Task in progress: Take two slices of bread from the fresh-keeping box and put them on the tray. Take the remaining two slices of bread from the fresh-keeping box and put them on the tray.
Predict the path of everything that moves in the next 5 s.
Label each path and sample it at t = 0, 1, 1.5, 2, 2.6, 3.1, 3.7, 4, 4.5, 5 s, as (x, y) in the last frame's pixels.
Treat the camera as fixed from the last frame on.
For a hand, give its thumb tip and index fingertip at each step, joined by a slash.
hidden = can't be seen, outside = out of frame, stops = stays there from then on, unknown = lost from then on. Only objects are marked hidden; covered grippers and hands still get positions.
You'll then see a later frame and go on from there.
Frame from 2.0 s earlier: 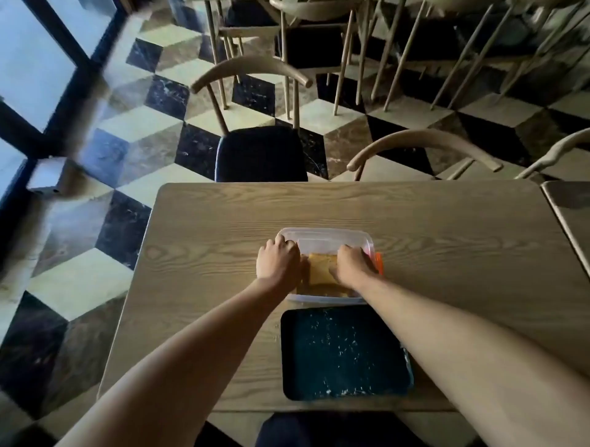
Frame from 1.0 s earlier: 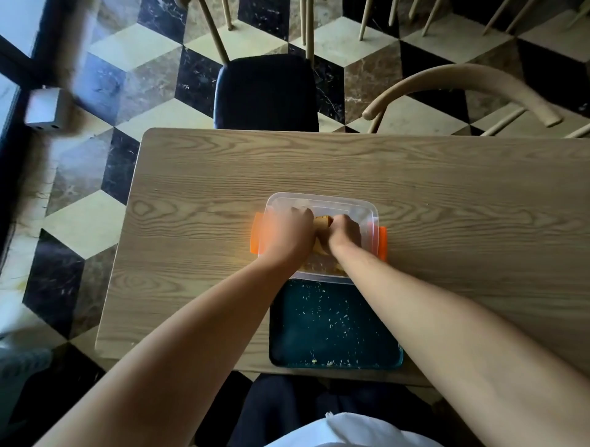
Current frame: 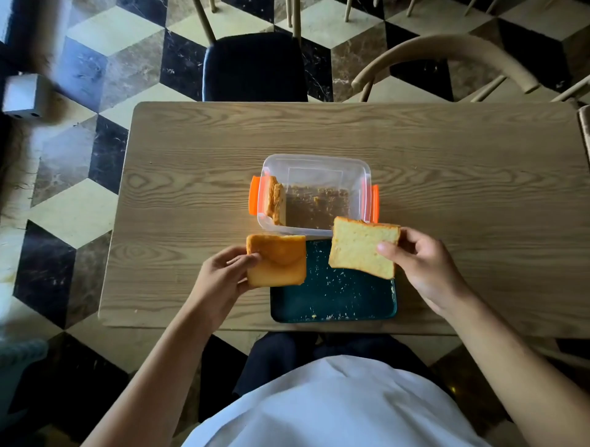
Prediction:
browned bread slice: (277, 260) (296, 262) (297, 265) (296, 258) (295, 254) (296, 261) stops
pale bread slice: (364, 247) (365, 258) (363, 259) (363, 259) (365, 257) (363, 262) stops
golden bread slice: (269, 197) (269, 197) (269, 197) (269, 197) (269, 197) (270, 190) (275, 195) (292, 220) (298, 211) (274, 239)
pale bread slice: (278, 203) (278, 203) (278, 203) (278, 203) (278, 203) (279, 195) (283, 191) (303, 200) (309, 198) (373, 235)
left hand: (258, 258)/(261, 254) (286, 267)/(280, 258) (292, 281)/(274, 261) (302, 292)/(317, 265) (314, 280)/(319, 259) (277, 203)/(274, 195) (281, 195)/(276, 187) (294, 182)/(296, 193) (286, 181)/(291, 193) (250, 226)/(259, 229)
right hand: (378, 245)/(376, 235) (379, 257)/(387, 247) (374, 264)/(386, 254) (375, 282)/(357, 255) (356, 278)/(349, 256) (280, 194)/(289, 190) (278, 197)/(287, 192) (295, 204)/(293, 200) (304, 191)/(305, 200) (394, 228)/(383, 218)

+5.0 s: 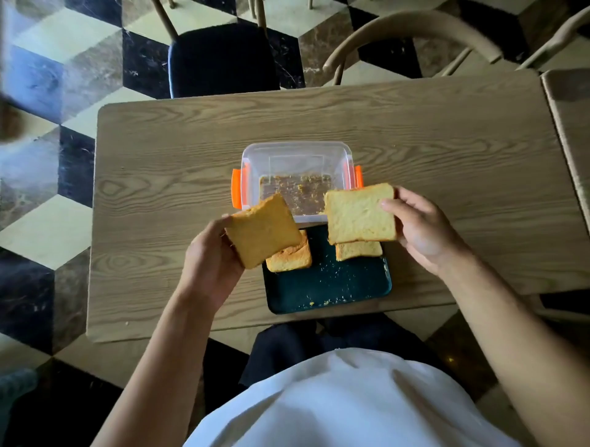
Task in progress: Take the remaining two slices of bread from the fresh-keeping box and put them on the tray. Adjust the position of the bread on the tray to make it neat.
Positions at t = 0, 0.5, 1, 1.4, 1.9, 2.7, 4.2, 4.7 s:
golden bread slice: (263, 230) (292, 292) (293, 290) (296, 289) (293, 288) (292, 288) (290, 283) (290, 283)
pale bread slice: (360, 214) (361, 282) (359, 277) stops
left hand: (236, 219)/(246, 220) (291, 284)/(290, 281) (293, 280)/(268, 268) (295, 302)/(281, 273) (292, 306)/(282, 290) (275, 306)/(265, 294) (269, 252)/(256, 246) (335, 249)/(332, 243)
right hand: (381, 204)/(369, 195) (373, 273)/(365, 267) (376, 268)/(381, 256) (340, 291)/(338, 274) (311, 296)/(317, 269) (310, 297)/(315, 268) (301, 249)/(308, 235) (372, 255)/(375, 245)

